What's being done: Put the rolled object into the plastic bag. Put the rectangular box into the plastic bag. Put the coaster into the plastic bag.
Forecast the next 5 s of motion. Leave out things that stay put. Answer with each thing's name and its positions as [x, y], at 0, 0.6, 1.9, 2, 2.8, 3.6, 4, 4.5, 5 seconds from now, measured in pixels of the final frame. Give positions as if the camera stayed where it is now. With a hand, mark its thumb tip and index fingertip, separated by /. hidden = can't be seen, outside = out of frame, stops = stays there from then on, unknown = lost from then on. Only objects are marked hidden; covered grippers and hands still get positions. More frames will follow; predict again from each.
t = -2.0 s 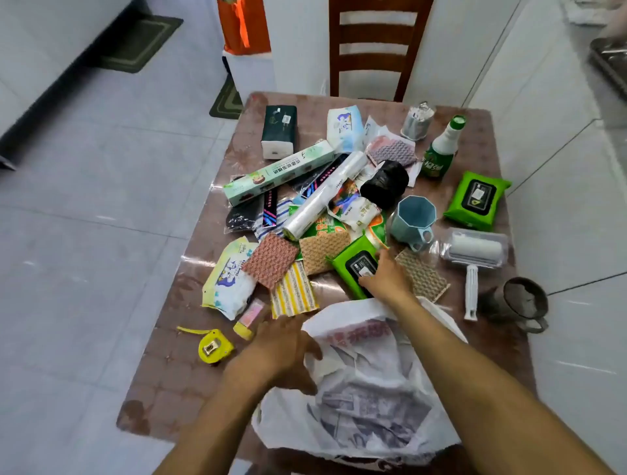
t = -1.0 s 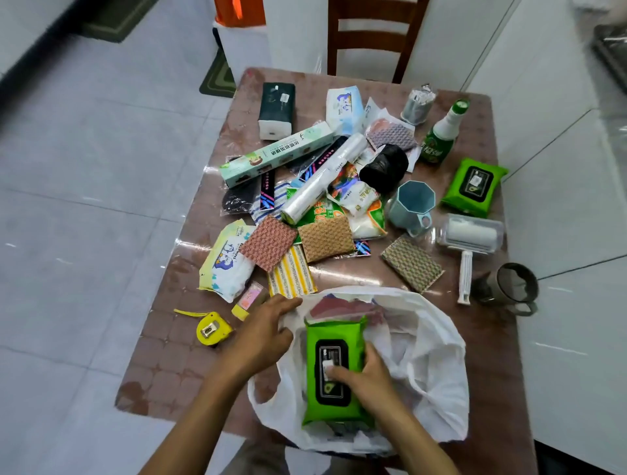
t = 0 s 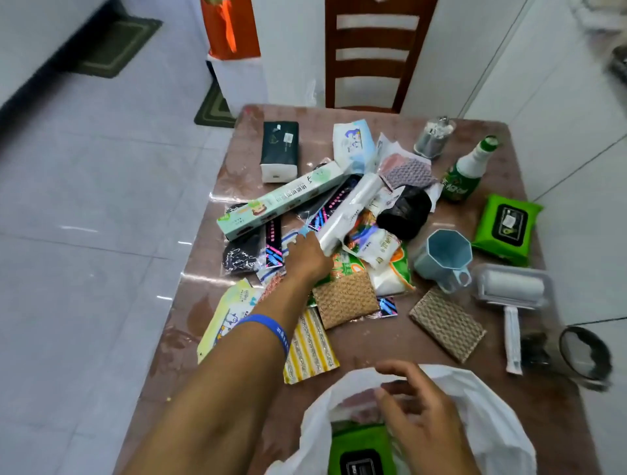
white Dove plastic bag: [407, 431] [407, 431] [412, 396] [422, 411] outside [435, 458] [435, 450] [418, 445] [445, 460]
roll of plastic wrap: [345, 215] [443, 286] [381, 374] [377, 379] stops
long pale green box: [280, 200] [280, 200] [291, 193] [290, 197] [507, 338] [393, 385] [398, 396] stops
olive woven pad: [448, 324] [448, 324] [448, 324] [448, 324] [448, 324] [448, 324] [448, 324] [452, 318] outside
left hand: [328, 260]/[313, 241] [392, 413]/[382, 341] [253, 233]/[239, 207] [255, 242]/[240, 221] outside/[379, 427] [284, 422]/[301, 425] [350, 408]/[358, 406] outside/[386, 468] outside
right hand: [374, 393]/[374, 368] [394, 326]/[396, 272] [370, 359]/[357, 349] [383, 358]/[369, 351] [452, 414]/[452, 370] [451, 473]/[432, 412] [459, 314]/[454, 310] [463, 328]/[473, 311] [462, 458]/[447, 431]

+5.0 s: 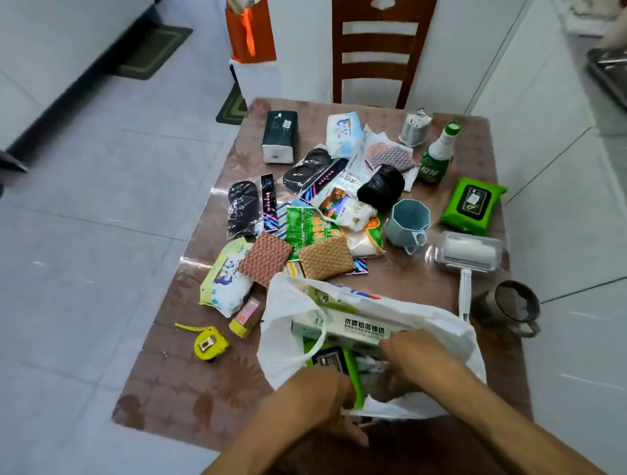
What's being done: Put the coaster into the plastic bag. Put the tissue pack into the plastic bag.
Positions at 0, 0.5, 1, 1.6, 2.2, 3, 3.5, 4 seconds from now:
white Dove plastic bag: [370, 348] [364, 361] [364, 361] [358, 353] [328, 344] [346, 352] [345, 352] [368, 363]
pink woven pad: [265, 259] [269, 259] [337, 309] [337, 369] [337, 369] hidden hidden hidden
tan woven pad: [325, 258] [325, 258] [325, 258] [325, 258] [319, 263] [334, 344] stops
yellow and white tissue pack: [227, 276] [227, 276] [227, 276] [227, 276] [227, 276] [233, 266] [233, 271] [394, 342]
left hand: [367, 431]/[344, 415] [260, 262]/[253, 253] [317, 329]/[312, 326] [283, 355]/[295, 335] [268, 315]/[268, 299] [215, 287]/[215, 279] [241, 276]/[221, 268] [380, 360]/[388, 318]
right hand: [395, 365]/[389, 350] [378, 330]/[370, 323] [366, 285]/[367, 270] [342, 343]/[334, 329] [331, 254]/[328, 251] [335, 330]/[333, 332] [366, 345]/[363, 325] [463, 368]/[443, 321]

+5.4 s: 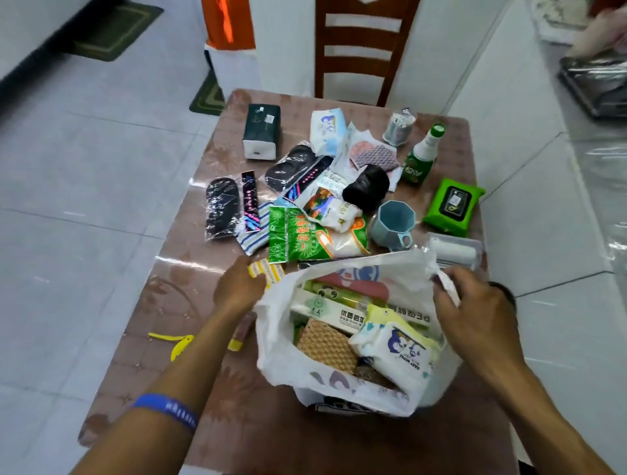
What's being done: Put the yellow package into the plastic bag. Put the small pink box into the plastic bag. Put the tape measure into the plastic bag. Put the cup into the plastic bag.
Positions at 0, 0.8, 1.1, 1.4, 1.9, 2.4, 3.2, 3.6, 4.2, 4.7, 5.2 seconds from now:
white Dove plastic bag: [355, 333] [367, 341] [370, 344] [362, 343] [362, 343] [362, 343] [362, 343] [362, 343] [356, 333] [377, 341] [398, 363]
yellow striped pad: [265, 272] [317, 256] [350, 294] [330, 296] [351, 288] stops
small pink box with yellow cap: [240, 334] [240, 334] [240, 334] [240, 334] [217, 296] [379, 297] [412, 309] stops
yellow tape measure: [182, 347] [182, 347] [182, 347] [182, 347] [182, 347] [182, 347] [194, 352] [337, 317] [347, 310] stops
dark translucent cup: [503, 295] [503, 295] [503, 295] [503, 295] [503, 295] [503, 295] [503, 295] [503, 295] [503, 295] [479, 304] [340, 315]
left hand: [267, 274]/[252, 269] [311, 292]/[302, 273] [280, 334]/[294, 300] [245, 331]/[269, 296] [236, 292]/[221, 289] [365, 305]/[372, 275] [210, 364]/[205, 344] [359, 358]/[351, 282] [283, 277]/[294, 262] [292, 291]/[300, 292] [289, 300]/[300, 303]
right hand: [437, 284]/[439, 282] [320, 279]/[324, 247] [384, 305]/[373, 284] [350, 319]/[324, 283] [371, 316]/[362, 297] [361, 304]/[368, 285] [343, 327]/[332, 320] [325, 303]/[323, 288] [409, 262]/[407, 253] [462, 316]/[493, 283] [323, 343]/[343, 289]

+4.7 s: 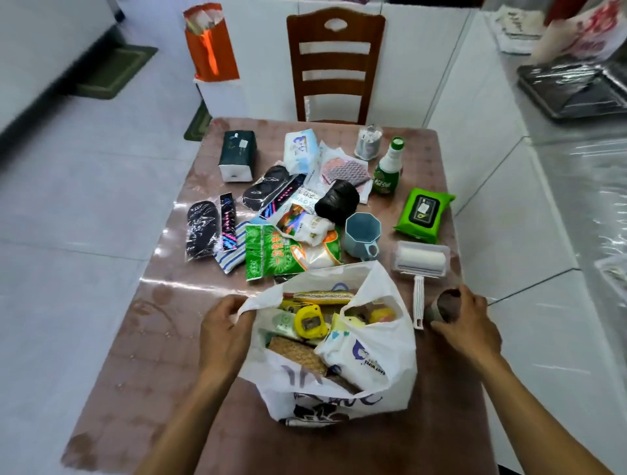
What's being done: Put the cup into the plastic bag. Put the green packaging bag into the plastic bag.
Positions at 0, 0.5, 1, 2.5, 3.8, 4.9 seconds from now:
white Dove plastic bag: [331, 348] [335, 361] [311, 355] [333, 345] [325, 346] [212, 377]
dark translucent cup: [446, 309] [291, 320] [132, 383] stops
white lint roller: [421, 262] [421, 262] [421, 262] [427, 257] [209, 384] [209, 384]
left hand: [251, 304]/[258, 305] [234, 312]/[243, 313] [227, 267]/[242, 280] [325, 302]/[331, 287] [207, 297]/[218, 275] [38, 398]/outside
right hand: [429, 321]/[459, 287] [271, 351]/[297, 299] [414, 290]/[400, 297] [421, 271]/[424, 285] [394, 371]/[391, 348] [314, 328]/[324, 305]

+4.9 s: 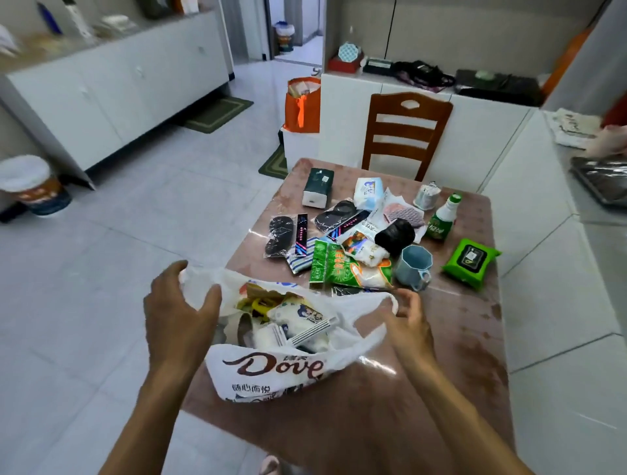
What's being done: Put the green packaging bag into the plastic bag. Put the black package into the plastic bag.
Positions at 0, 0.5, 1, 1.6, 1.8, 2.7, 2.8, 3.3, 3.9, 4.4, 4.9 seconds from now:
white Dove plastic bag: [284, 338] [287, 330] [287, 330] [287, 330] [287, 330] [283, 326] [275, 321] stops
green disposable gloves packet: [350, 267] [350, 267] [351, 268] [360, 250] [351, 222] [262, 325] [246, 340] stops
black eye mask packet: [355, 291] [355, 291] [355, 291] [355, 291] [355, 291] [355, 291] [354, 287] [351, 272] [320, 251] [256, 317] [267, 295]
left hand: [219, 287]/[190, 265] [342, 263]/[336, 239] [329, 268]/[337, 260] [347, 223]/[353, 217] [240, 249]/[222, 227] [220, 235]/[211, 223] [271, 222]/[266, 196] [339, 256]/[332, 246] [290, 238]/[287, 214] [240, 271]/[235, 259] [247, 265]/[236, 270]
right hand: [382, 305]/[390, 292] [389, 271]/[382, 282] [372, 274]/[369, 274] [358, 249]/[358, 247] [347, 241]/[349, 225] [282, 288]/[275, 276] [314, 254]/[308, 247] [358, 282]/[371, 283] [317, 241]/[315, 229] [283, 303]/[272, 294] [267, 305]/[259, 298]

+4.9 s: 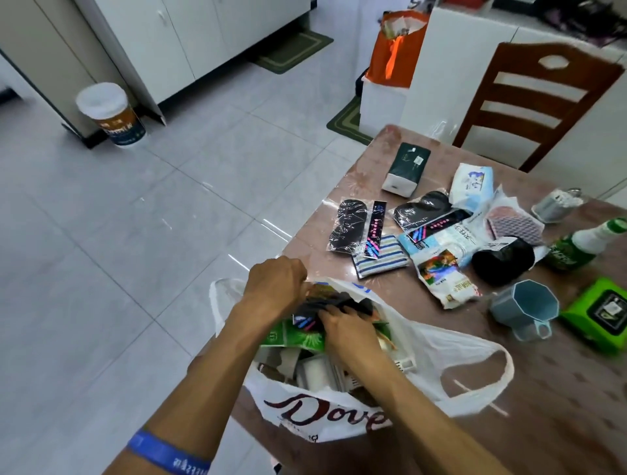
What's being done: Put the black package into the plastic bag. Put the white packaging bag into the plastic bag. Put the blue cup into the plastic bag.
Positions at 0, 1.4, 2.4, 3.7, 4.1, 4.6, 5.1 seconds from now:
white Dove plastic bag: [338, 362] [324, 367] [341, 370] [331, 381] [347, 374] [374, 384] [373, 370]
black eye mask packet: [328, 309] hidden [372, 341] stops
white packet with colorful picture: [445, 276] [320, 311] [360, 315] stops
blue cup: [525, 309] [525, 309] [538, 308] [271, 419] [321, 397] stops
blue striped pad: [380, 256] [380, 256] [380, 256] [380, 256] [380, 256] [380, 256] [366, 258]
left hand: [315, 282]/[300, 284] [327, 269]/[334, 272] [394, 303]/[392, 295] [237, 401]/[241, 398] [229, 317]/[252, 316] [291, 316]/[300, 315] [306, 285]/[309, 297]
right hand: [330, 333]/[321, 318] [333, 328]/[313, 300] [525, 323]/[562, 307] [281, 412]/[288, 405] [368, 413]/[388, 374] [458, 401]/[454, 365] [384, 266]/[367, 238]

